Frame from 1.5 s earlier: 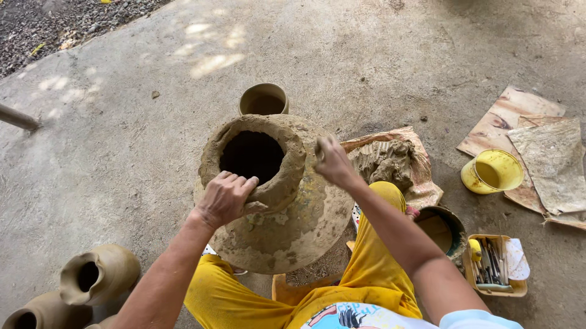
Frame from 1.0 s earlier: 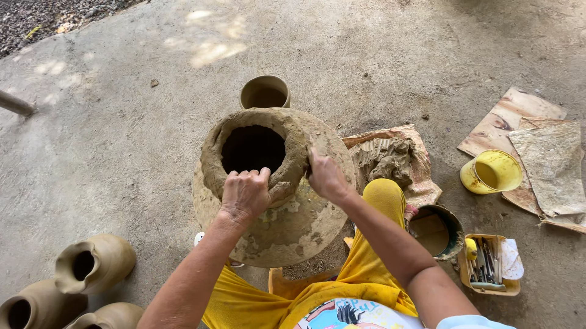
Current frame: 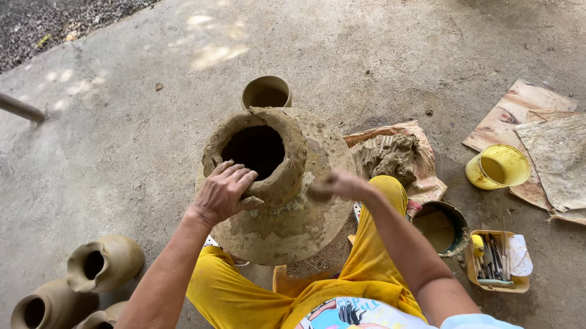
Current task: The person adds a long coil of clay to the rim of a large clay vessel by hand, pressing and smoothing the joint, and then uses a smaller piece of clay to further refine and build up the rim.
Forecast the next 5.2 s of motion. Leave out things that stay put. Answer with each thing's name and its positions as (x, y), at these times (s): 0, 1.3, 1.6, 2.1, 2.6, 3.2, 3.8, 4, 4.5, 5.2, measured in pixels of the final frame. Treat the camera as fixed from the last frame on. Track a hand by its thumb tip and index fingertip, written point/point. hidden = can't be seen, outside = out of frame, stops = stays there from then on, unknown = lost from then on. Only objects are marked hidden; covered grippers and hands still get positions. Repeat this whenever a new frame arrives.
clay coil: (319, 190) (275, 237) (327, 158) (310, 163) (312, 167) (311, 163) (306, 169) (299, 187) (348, 178) (370, 149)
left hand: (264, 203)/(254, 172) (311, 169)/(278, 150) (272, 189)/(253, 185) (266, 173)/(269, 177) (285, 176)/(267, 152) (295, 183)/(271, 145) (272, 166)/(273, 170) (275, 166)/(275, 166) (202, 155)/(216, 147) (212, 152)/(199, 137)
right hand: (314, 188)/(316, 195) (276, 248)/(263, 229) (323, 162)/(323, 164) (323, 166)/(316, 140) (314, 172)/(316, 160) (322, 171)/(315, 136) (308, 187)/(309, 169) (299, 199)/(308, 164) (339, 181)/(333, 182) (365, 150)/(366, 137)

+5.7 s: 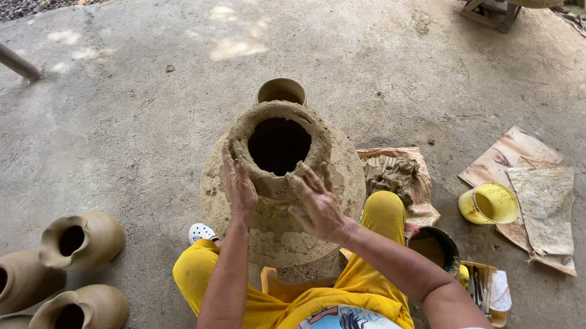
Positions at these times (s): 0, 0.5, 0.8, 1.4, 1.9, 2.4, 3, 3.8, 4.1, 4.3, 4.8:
large clay vessel: (279, 152) (284, 156) (285, 158) (286, 159) (286, 160) (290, 160) (284, 164) (286, 158) (277, 165) stops
left hand: (238, 164)/(221, 150) (239, 159)/(226, 146) (251, 172)/(229, 148) (307, 207)/(251, 178) (294, 204)/(237, 176) (286, 134)/(262, 86) (289, 115)/(290, 113) (297, 104)/(322, 78) (290, 121)/(311, 92) (295, 115)/(322, 88) (297, 115)/(317, 96)
right hand: (292, 202)/(295, 173) (307, 203)/(299, 200) (347, 169)/(347, 170) (281, 181)/(275, 168) (322, 178)/(314, 167) (338, 223)/(343, 217) (341, 234)/(331, 225) (298, 277)/(296, 256) (306, 245)/(301, 241) (342, 229)/(333, 208) (322, 246)/(321, 231)

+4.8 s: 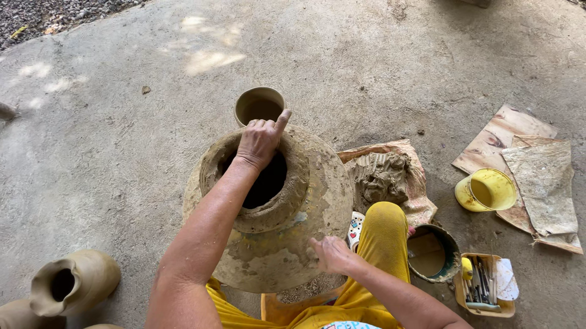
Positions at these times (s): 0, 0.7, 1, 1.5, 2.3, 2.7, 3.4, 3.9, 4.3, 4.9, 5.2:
left hand: (271, 127)/(287, 105) (267, 128)/(294, 102) (268, 137)/(286, 105) (267, 143)/(280, 104) (278, 135)/(301, 114) (270, 140)/(290, 106) (273, 137)/(298, 111) (269, 154)/(283, 106) (273, 137)/(293, 113) (272, 136)/(293, 108) (277, 131)/(296, 111)
right hand: (316, 255)/(313, 240) (290, 289)/(290, 262) (338, 230)/(320, 201) (317, 253)/(314, 234) (313, 246)/(309, 224) (323, 235)/(328, 216) (305, 268)/(307, 254) (327, 235)/(328, 202) (324, 254)/(319, 228) (304, 287)/(303, 256) (305, 282)/(300, 260)

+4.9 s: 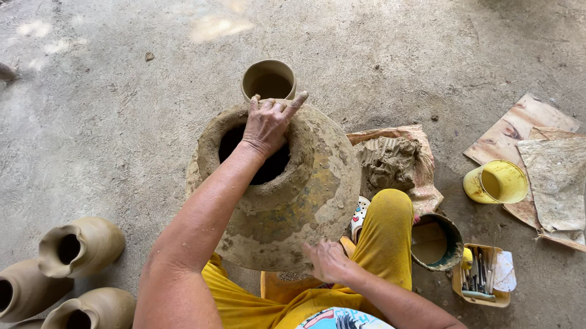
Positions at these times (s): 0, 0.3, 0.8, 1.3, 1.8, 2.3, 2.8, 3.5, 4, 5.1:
left hand: (280, 118)/(303, 88) (286, 113)/(307, 92) (271, 118)/(294, 85) (271, 130)/(281, 74) (279, 113)/(298, 84) (271, 127)/(285, 79) (281, 110)/(301, 83) (283, 113)/(303, 87) (274, 118)/(290, 81) (282, 115)/(309, 91)
right hand: (305, 271)/(305, 241) (307, 266)/(302, 245) (323, 230)/(326, 205) (312, 256)/(315, 233) (305, 251)/(306, 225) (318, 227)/(322, 205) (321, 246)/(309, 223) (341, 213)/(327, 186) (325, 220)/(329, 206) (325, 214)/(321, 187)

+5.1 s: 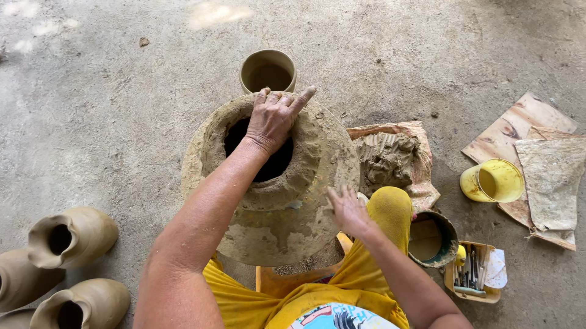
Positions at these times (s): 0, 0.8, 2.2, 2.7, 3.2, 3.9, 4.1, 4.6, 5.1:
large clay vessel: (260, 157) (260, 156) (259, 145) stops
round pottery wheel: (270, 183) (271, 182) (275, 177) (275, 177) (275, 177) (275, 177) (275, 177) (272, 167) (269, 177)
small piece of clay: hidden hidden (249, 131) (429, 144) (403, 198) (369, 267) (425, 239) (381, 129) (323, 117)
left hand: (286, 108)/(314, 85) (282, 106)/(308, 80) (239, 123)/(235, 84) (273, 227)/(264, 111) (272, 188)/(247, 98) (272, 208)/(192, 170) (180, 207)/(80, 208) (201, 197)/(167, 194) (197, 192)/(190, 196)
right hand: (325, 209)/(321, 183) (321, 239)/(314, 222) (346, 210)/(341, 187) (411, 155)/(427, 125) (422, 182)/(435, 152) (359, 289)/(358, 281) (414, 247)/(408, 241) (380, 123)/(371, 124) (319, 123)/(315, 116)

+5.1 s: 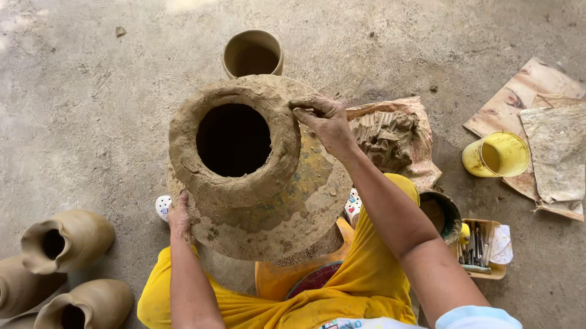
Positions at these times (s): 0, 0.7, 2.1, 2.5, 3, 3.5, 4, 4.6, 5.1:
small piece of clay: (304, 108) (305, 122) (309, 117) (307, 121) (307, 121) (306, 123) (307, 126) (306, 138) (377, 142)
left hand: (184, 192)/(179, 196) (193, 227)/(186, 234) (174, 219)/(174, 219) (206, 232)/(195, 239) (205, 234)/(196, 248) (196, 211)/(181, 216) (190, 219)/(182, 229) (299, 253)/(308, 251) (302, 255)/(308, 245)
right hand: (300, 114)/(295, 108) (295, 126)/(292, 118) (298, 120)/(298, 112) (297, 127)/(296, 116) (296, 129)/(296, 116) (295, 131)/(295, 120) (296, 135)/(296, 123) (296, 144)/(296, 132) (362, 146)/(372, 137)

